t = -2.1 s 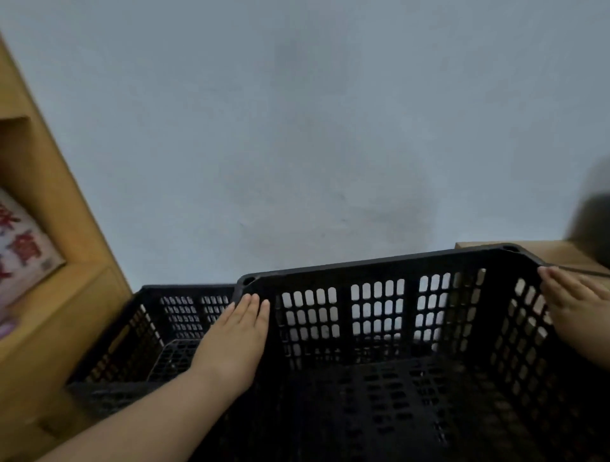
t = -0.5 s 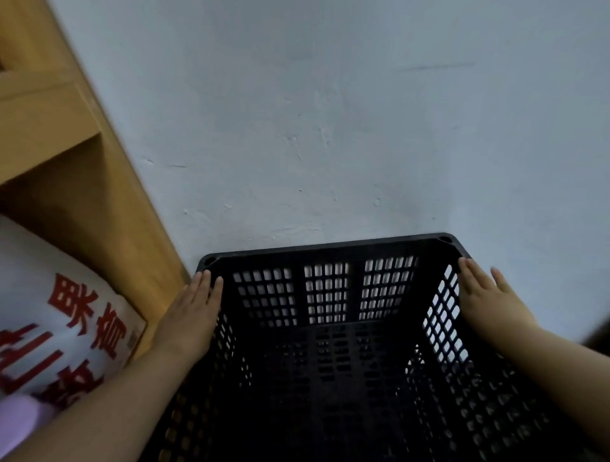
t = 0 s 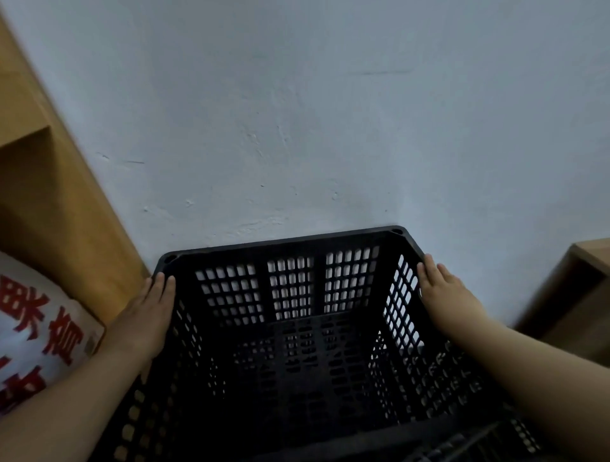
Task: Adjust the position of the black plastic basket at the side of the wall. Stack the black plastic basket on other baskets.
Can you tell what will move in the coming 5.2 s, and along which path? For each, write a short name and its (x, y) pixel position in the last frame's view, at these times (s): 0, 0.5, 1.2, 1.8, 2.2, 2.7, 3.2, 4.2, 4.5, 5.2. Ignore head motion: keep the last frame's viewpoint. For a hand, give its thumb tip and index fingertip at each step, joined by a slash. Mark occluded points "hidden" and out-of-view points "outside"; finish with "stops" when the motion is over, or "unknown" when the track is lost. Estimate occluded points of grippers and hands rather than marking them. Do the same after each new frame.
black plastic basket: (300, 348) (301, 343) (303, 350) (304, 350) (302, 347) (300, 343) (299, 338) (355, 383) stops
black plastic basket: hidden hidden hidden hidden hidden hidden hidden (496, 395) (496, 395) (478, 403)
left hand: (161, 324)/(166, 269) (160, 323)/(166, 271) (159, 322)/(168, 270) (159, 326)/(163, 273) (160, 321)/(168, 267) (167, 317)/(170, 266) (165, 320)/(171, 269) (474, 264)/(458, 214) (494, 316)/(477, 280) (404, 396)/(398, 370)
right hand: (431, 292)/(423, 257) (434, 291)/(423, 256) (432, 298)/(426, 259) (434, 298)/(424, 261) (431, 297)/(424, 257) (429, 297)/(421, 256) (442, 321)/(424, 275) (583, 290)/(596, 249) (595, 325)/(598, 290) (530, 384)/(522, 360)

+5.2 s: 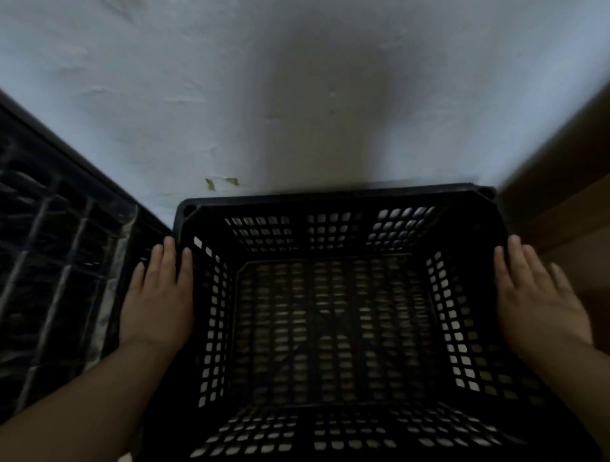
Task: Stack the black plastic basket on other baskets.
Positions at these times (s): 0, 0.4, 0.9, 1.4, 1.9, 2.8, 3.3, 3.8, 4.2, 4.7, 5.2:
black plastic basket: (338, 324) (344, 360) hidden hidden hidden hidden hidden hidden hidden hidden hidden
left hand: (191, 289)/(185, 237) (154, 346)/(178, 278) outside unknown
right hand: (500, 291)/(505, 239) (553, 327)/(539, 267) unknown

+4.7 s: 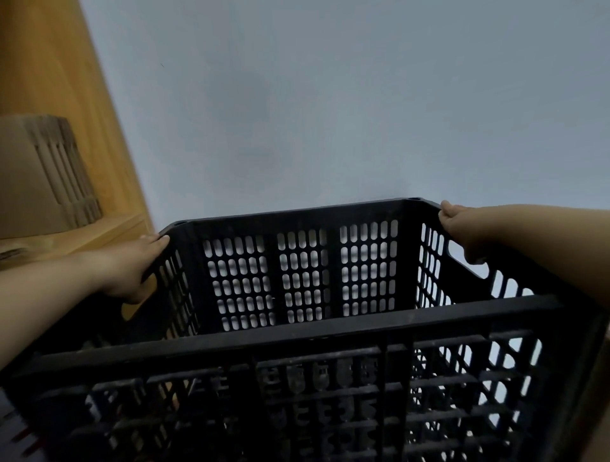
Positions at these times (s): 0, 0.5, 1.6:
black plastic basket: (305, 329) (305, 323) (307, 304)
right hand: (470, 256)/(448, 198) (471, 250)/(445, 198) (458, 238)/(436, 203)

